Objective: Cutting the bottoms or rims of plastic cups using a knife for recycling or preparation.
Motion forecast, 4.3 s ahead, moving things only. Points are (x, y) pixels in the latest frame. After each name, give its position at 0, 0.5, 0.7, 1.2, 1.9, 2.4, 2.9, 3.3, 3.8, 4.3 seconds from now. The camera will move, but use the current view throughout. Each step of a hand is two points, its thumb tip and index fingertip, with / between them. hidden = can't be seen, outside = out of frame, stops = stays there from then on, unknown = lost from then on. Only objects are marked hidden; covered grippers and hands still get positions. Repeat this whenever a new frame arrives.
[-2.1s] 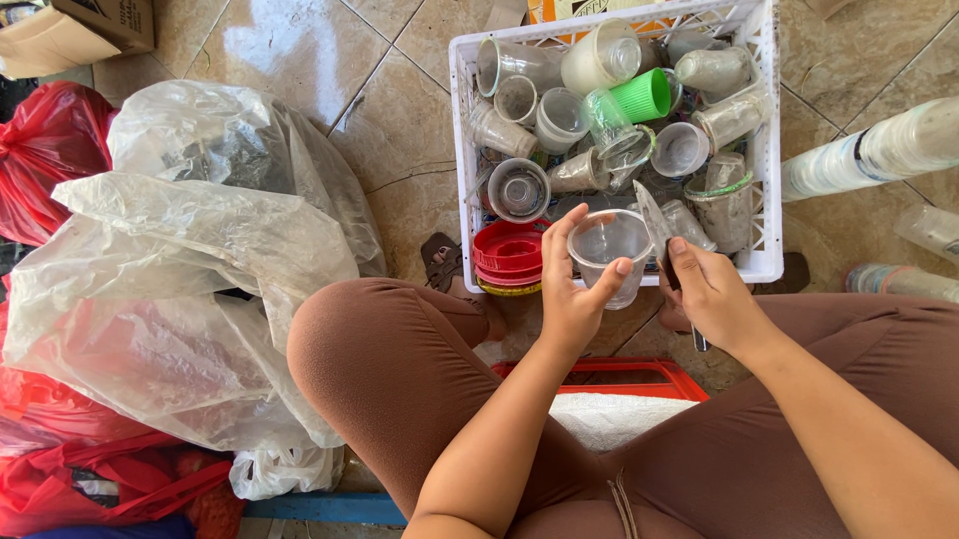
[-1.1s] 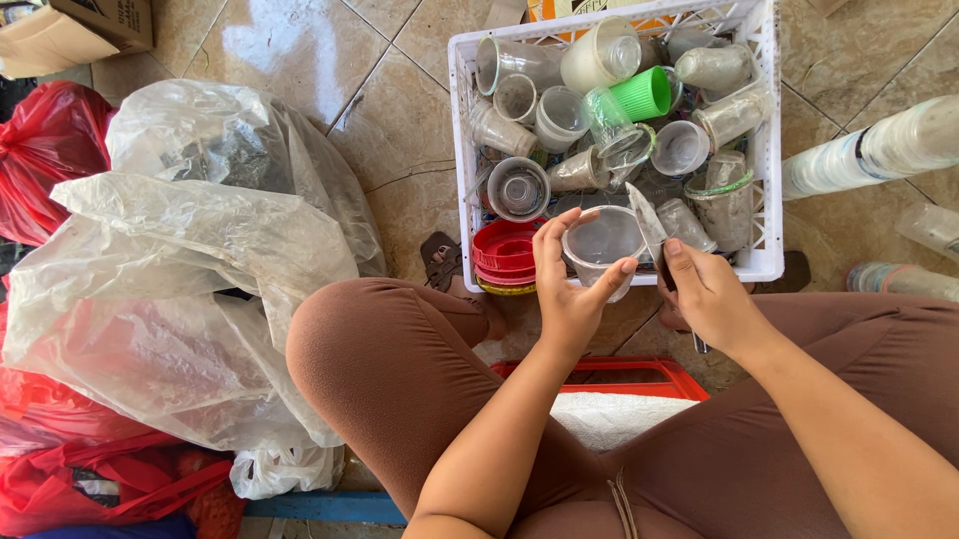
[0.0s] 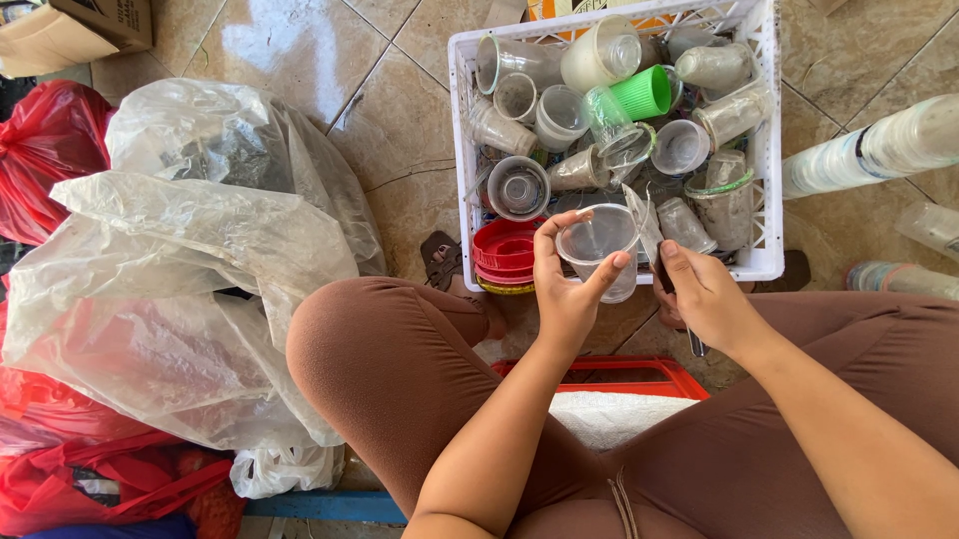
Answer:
clear plastic cup: (598, 246) (614, 252) (611, 240) (609, 234) (606, 234) (586, 230) (587, 237) (595, 235) (628, 247) (627, 244)
metal knife: (656, 258) (663, 255) (678, 253) (666, 264) (668, 255) (658, 258) (659, 262) (669, 254) (703, 230) (722, 227)
left hand: (632, 258)/(577, 219) (650, 268)/(591, 208) (648, 263)/(580, 201) (652, 263)/(574, 198) (649, 267)/(569, 199) (628, 259)/(552, 195) (622, 255)/(556, 192) (632, 257)/(565, 187) (661, 276)/(612, 206) (657, 276)/(604, 206)
right hand: (665, 242)/(664, 309) (670, 240)/(665, 305) (687, 225)/(678, 290) (667, 238)/(659, 289) (675, 230)/(668, 299) (669, 243)/(656, 295) (665, 243)/(669, 300) (673, 235)/(671, 294) (657, 252)/(663, 232) (681, 244)/(686, 242)

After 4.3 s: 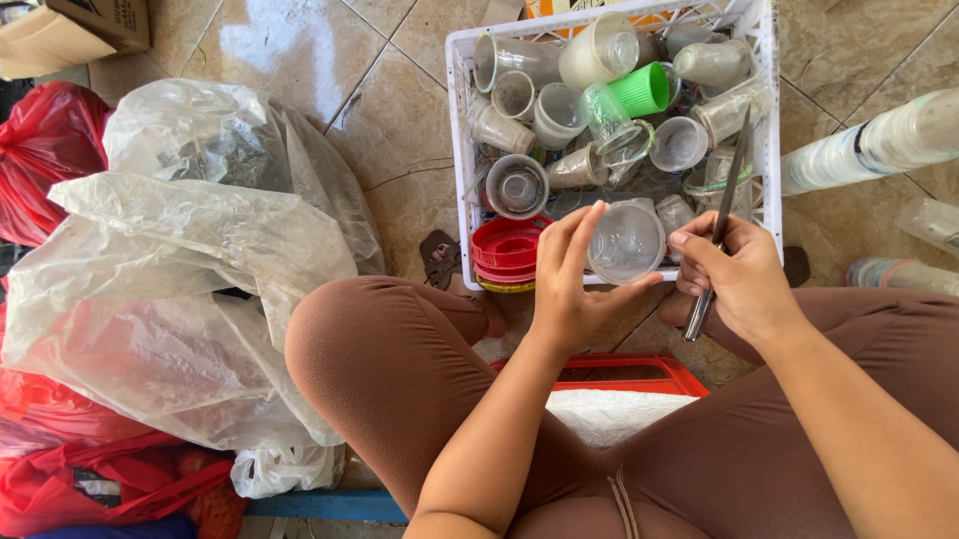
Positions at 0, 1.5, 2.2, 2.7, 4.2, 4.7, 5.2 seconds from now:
clear plastic cup: (625, 243) (625, 245) (609, 246) (608, 247) (593, 238) (603, 243) (582, 232)
metal knife: (721, 225) (689, 246) (678, 252) (674, 253) (661, 253) stops
left hand: (655, 274)/(601, 204) (658, 283)/(595, 203) (650, 280)/(591, 203) (650, 284)/(591, 204) (643, 271)/(562, 190) (651, 278)/(577, 194) (631, 260)/(554, 187)
right hand: (680, 242)/(685, 240) (714, 201)/(674, 253) (692, 217)/(679, 295) (689, 218)/(675, 295) (662, 228)/(680, 294) (667, 229)/(682, 295) (659, 233)/(682, 296)

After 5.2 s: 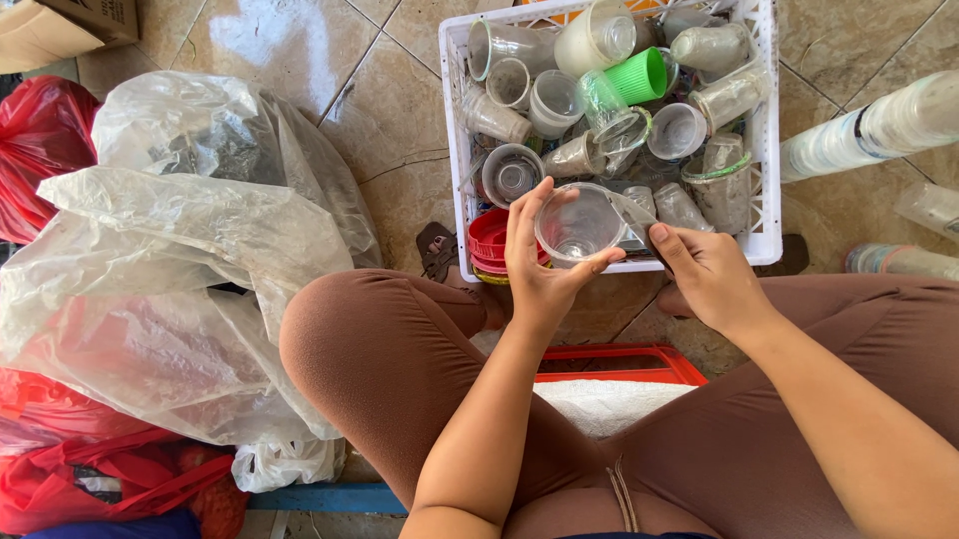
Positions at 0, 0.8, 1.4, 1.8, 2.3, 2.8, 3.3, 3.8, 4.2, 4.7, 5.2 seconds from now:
clear plastic cup: (578, 225) (584, 226) (569, 227) (586, 239) (589, 231) (600, 237) (598, 237) (593, 232) (604, 236) (607, 240) (592, 232)
left hand: (628, 253)/(549, 179) (636, 255)/(554, 179) (621, 247)/(552, 208) (579, 245)/(562, 200) (607, 250)/(554, 178) (621, 261)/(586, 188) (621, 259)/(586, 191) (618, 255)/(576, 186) (628, 264)/(588, 189) (630, 262)/(596, 191) (615, 252)/(575, 186)

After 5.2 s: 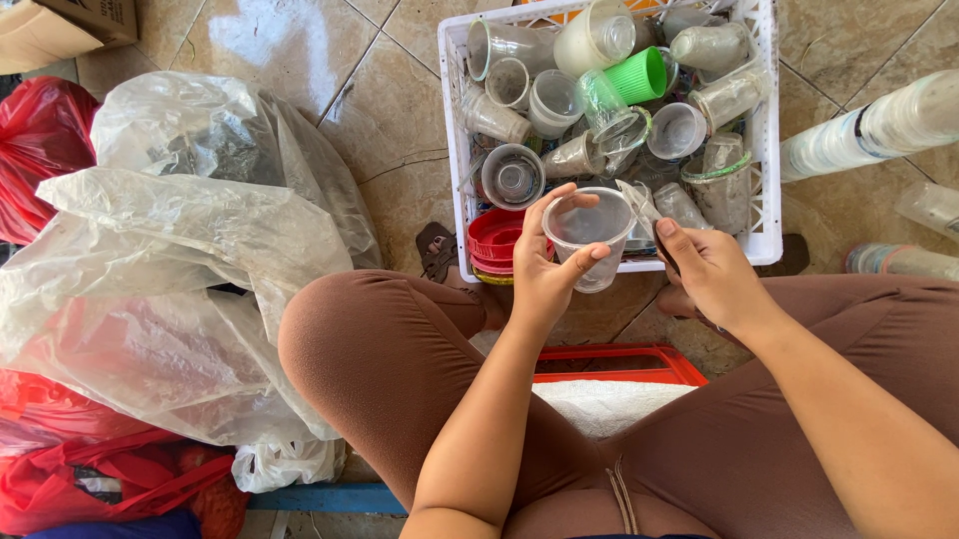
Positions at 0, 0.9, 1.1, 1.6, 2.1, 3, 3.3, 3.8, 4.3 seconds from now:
clear plastic cup: (590, 232) (582, 227) (581, 227) (604, 234) (592, 232) (617, 245) (613, 239) (603, 225) (580, 223)
metal knife: (661, 243) (658, 243) (658, 244) (666, 239) (661, 241) (676, 248) (676, 247) (680, 243) (651, 258)
left hand: (614, 252)/(573, 186) (611, 244)/(563, 185) (611, 243)/(560, 186) (634, 258)/(584, 194) (626, 248)/(568, 192) (655, 266)/(597, 206) (650, 263)/(587, 201) (647, 257)/(570, 195) (621, 242)/(579, 196)
right hand: (662, 222)/(685, 290) (660, 224)/(685, 290) (659, 225)/(686, 291) (666, 219)/(688, 288) (662, 220)/(686, 290) (669, 209)/(691, 288) (672, 207)/(691, 284) (679, 200)/(688, 278) (645, 232)/(671, 295)

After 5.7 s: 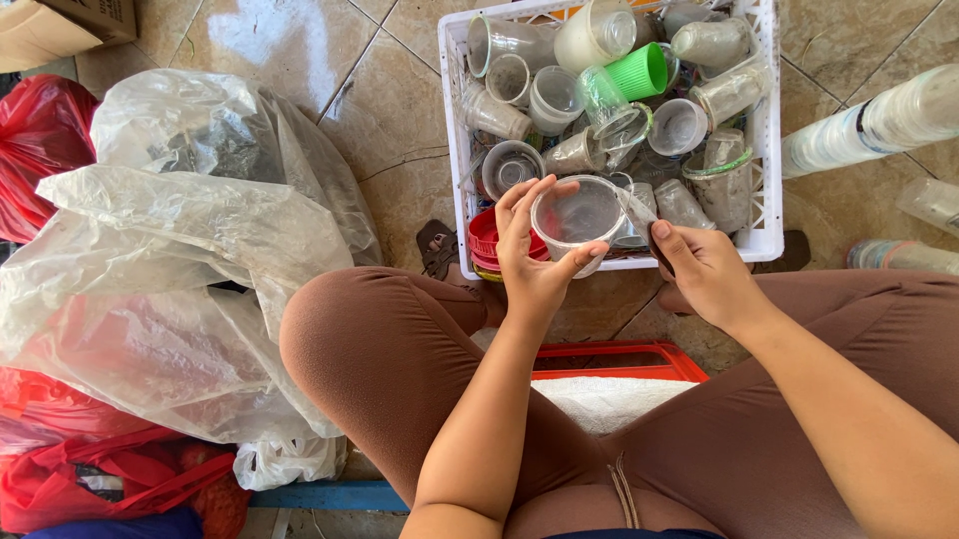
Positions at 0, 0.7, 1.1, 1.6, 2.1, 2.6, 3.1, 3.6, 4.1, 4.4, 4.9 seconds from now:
clear plastic cup: (577, 220) (595, 222) (626, 229) (618, 225) (620, 227) (607, 222) (607, 220) (557, 206) (618, 233) (643, 248) (645, 247)
metal knife: (659, 246) (674, 240) (712, 220) (712, 229) (711, 227) (701, 227) (699, 224) (694, 224) (703, 210) (708, 246) (706, 250)
left hand: (615, 250)/(553, 177) (634, 254)/(567, 183) (662, 269)/(605, 193) (654, 266)/(593, 189) (656, 268)/(596, 188) (648, 261)/(581, 180) (647, 256)/(580, 180) (608, 225)/(522, 176) (657, 281)/(597, 193) (672, 302)/(619, 202) (682, 295)/(621, 206)
right hand: (655, 218)/(676, 285) (678, 207)/(681, 273) (664, 237)/(660, 192) (665, 235)/(663, 211) (663, 242)/(660, 200) (661, 239)/(661, 229) (660, 241)/(663, 235) (655, 246)/(657, 240) (744, 188)/(693, 241) (750, 203)/(689, 272) (730, 199)/(700, 278)

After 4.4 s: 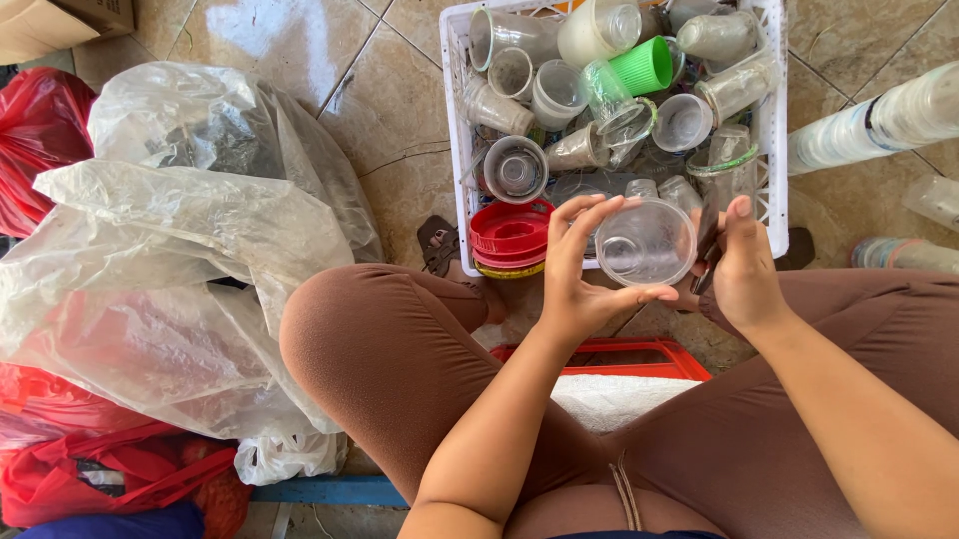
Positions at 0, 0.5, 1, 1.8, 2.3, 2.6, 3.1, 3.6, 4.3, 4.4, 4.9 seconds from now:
clear plastic cup: (644, 244) (646, 243) (641, 257) (644, 263) (634, 260) (626, 256) (608, 251) (604, 253) (595, 246) stops
metal knife: (710, 243) (708, 246) (697, 239) (694, 239) (688, 244) (681, 247) (670, 252) (667, 247) (657, 247) (657, 247) (663, 241)
left hand: (673, 299)/(620, 198) (683, 292)/(622, 202) (693, 301)/(610, 233) (688, 302)/(633, 217) (680, 297)/(623, 214) (677, 291)/(614, 209) (663, 284)/(598, 206) (649, 297)/(603, 210) (639, 281)/(594, 203) stops
right hand: (753, 199)/(690, 268) (733, 195)/(701, 274) (720, 192)/(704, 268) (701, 185)/(698, 276) (700, 202)/(697, 284) (688, 202)/(691, 286) (682, 201)/(691, 289) (677, 208)/(705, 278) (666, 214)/(695, 280) (665, 214)/(693, 282) (680, 207)/(694, 280)

